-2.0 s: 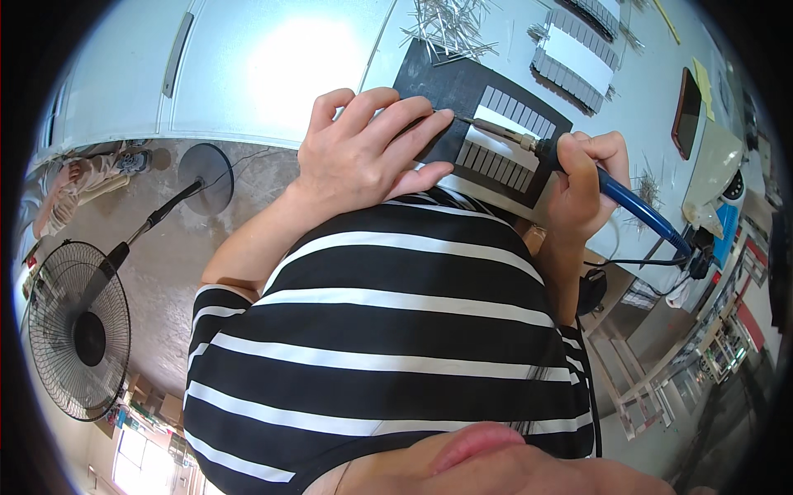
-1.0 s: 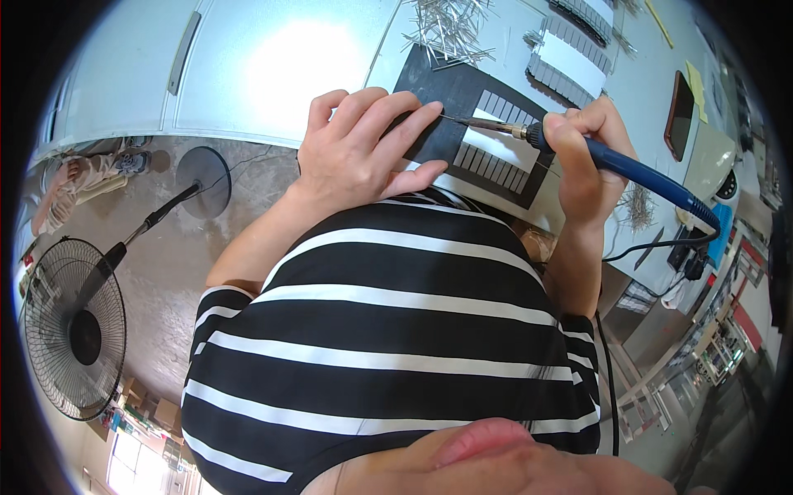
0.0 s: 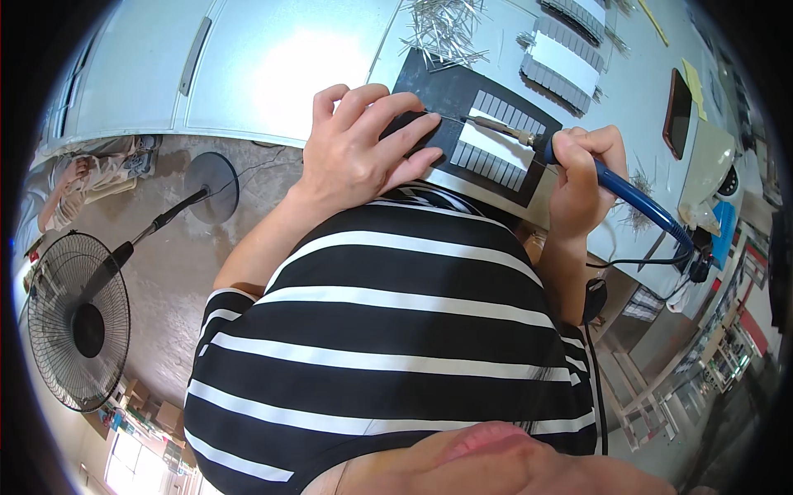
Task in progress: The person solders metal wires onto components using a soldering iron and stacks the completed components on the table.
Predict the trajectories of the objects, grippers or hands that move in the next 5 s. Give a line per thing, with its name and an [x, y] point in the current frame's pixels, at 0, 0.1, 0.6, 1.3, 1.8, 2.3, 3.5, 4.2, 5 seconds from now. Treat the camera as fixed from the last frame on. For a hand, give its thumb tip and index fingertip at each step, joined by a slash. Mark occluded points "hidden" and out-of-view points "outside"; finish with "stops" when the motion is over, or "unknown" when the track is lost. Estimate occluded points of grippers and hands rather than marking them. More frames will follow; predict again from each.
blue soldering iron: [565, 153] [563, 152] [558, 153] [559, 147] [561, 139] [584, 151] [560, 161] [560, 162] [621, 208]
left hand: [433, 151]/[430, 120] [433, 153]/[430, 120] [435, 156]/[433, 120] [432, 155]/[439, 118] [433, 153]/[441, 117] [435, 152]/[434, 118] [435, 155]/[437, 119] [436, 156]/[438, 112] [479, 201]/[506, 144]
right hand: [560, 137]/[574, 154] [558, 135]/[574, 153] [554, 137]/[569, 152] [550, 129]/[565, 146] [547, 119]/[560, 139] [575, 132]/[588, 145] [549, 137]/[564, 161] [552, 139]/[564, 161] [619, 222]/[614, 188]

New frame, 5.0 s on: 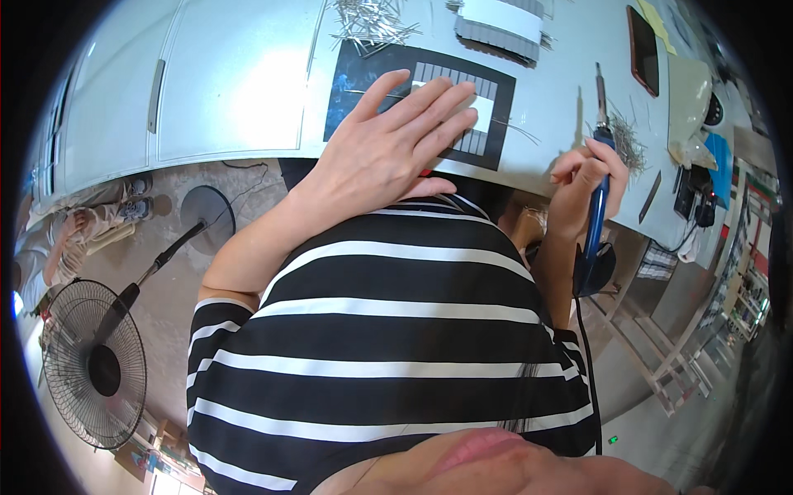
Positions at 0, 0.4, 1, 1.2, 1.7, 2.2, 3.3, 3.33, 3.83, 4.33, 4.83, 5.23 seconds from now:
blue soldering iron: [602, 155] [602, 156] [603, 171] [606, 168] [603, 165] [600, 160] [633, 180] [637, 180] [604, 129] [613, 146] [634, 159] [639, 151]
gray slatted component with white band: [452, 109] [435, 138] outside outside outside outside outside stops
gray slatted component with white band: [499, 21] [499, 21] [499, 21] [499, 21] [499, 21] [499, 21] [486, 7] [481, 21] [449, 94] [457, 96] stops
left hand: [452, 178]/[465, 114] [412, 159]/[454, 138] outside outside outside outside [445, 34]/outside [434, 44]/[521, 7] [416, 133]/[466, 93] [520, 164]/[552, 135] [538, 177]/[563, 146] [571, 181]/[586, 141]
right hand: [601, 169]/[591, 137] [597, 164]/[586, 137] [598, 165]/[588, 148] [604, 174]/[590, 153] [600, 172]/[587, 152] [595, 154]/[585, 141] [603, 155]/[618, 155] [600, 152]/[624, 158] [563, 116]/[596, 116] [574, 131]/[600, 128] [610, 143]/[624, 142] [613, 135]/[626, 136]

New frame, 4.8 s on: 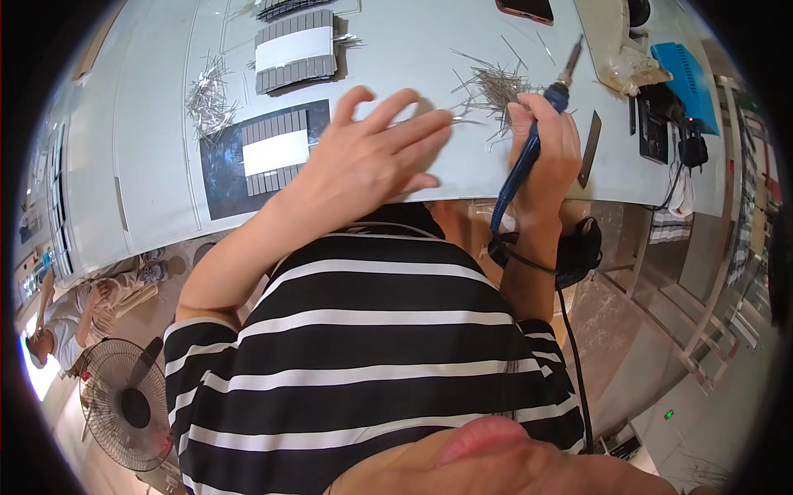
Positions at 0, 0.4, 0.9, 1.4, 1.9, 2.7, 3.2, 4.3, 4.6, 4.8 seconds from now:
blue soldering iron: [549, 111] [551, 98] [525, 93] [508, 112] [469, 106] [508, 187] [444, 149] [603, 216] [586, 206] [565, 168]
small bunch of metal wires: hidden [495, 101] [475, 101] [390, 129] stops
left hand: [427, 179]/[444, 134] [474, 169]/[481, 115] [460, 173]/[472, 117] [336, 169]/[342, 137] [300, 189]/[311, 163] [304, 184]/[318, 160] [306, 184]/[315, 161] [305, 175]/[314, 154] [298, 171]/[309, 153] [297, 171]/[308, 155]
right hand: [512, 105]/[525, 96] [510, 94]/[526, 88] [488, 94]/[504, 84] [456, 126]/[476, 105] [421, 120]/[438, 106] [498, 177]/[516, 157] [424, 128]/[437, 140] [589, 183]/[600, 212] [585, 177]/[594, 207] [571, 177]/[582, 145]

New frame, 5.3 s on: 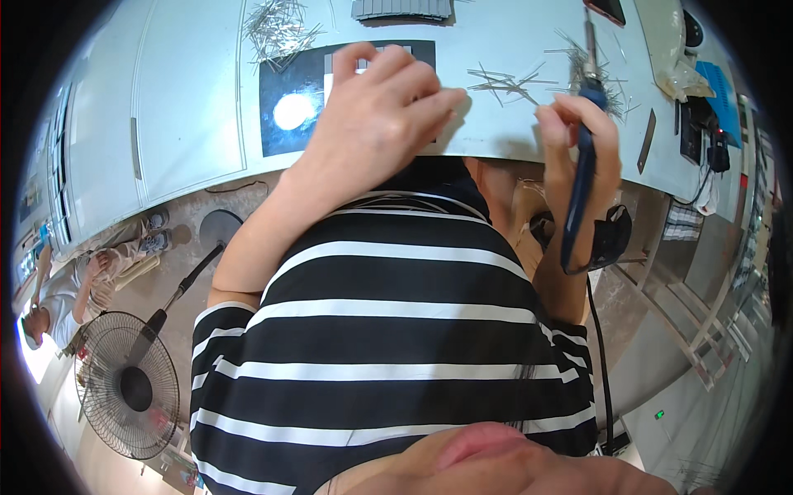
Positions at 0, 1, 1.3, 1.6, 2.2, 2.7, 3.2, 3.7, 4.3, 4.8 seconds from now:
blue soldering iron: [591, 111] [506, 81] [542, 93] [561, 124] [565, 135] [545, 122] stops
left hand: [440, 111]/[453, 101] [376, 124]/[397, 100] [384, 128]/[403, 106] [387, 135]/[403, 111] [389, 137]/[419, 111] [390, 133]/[417, 109] [391, 133]/[418, 108] [388, 134]/[417, 108] [382, 136]/[413, 109] unknown
right hand: [541, 113]/[557, 98] [456, 96]/[473, 74] [539, 124]/[552, 61] [568, 124]/[583, 106] [563, 123]/[571, 123] [534, 109]/[549, 115] [535, 113]/[547, 116] [530, 116]/[534, 116] stops

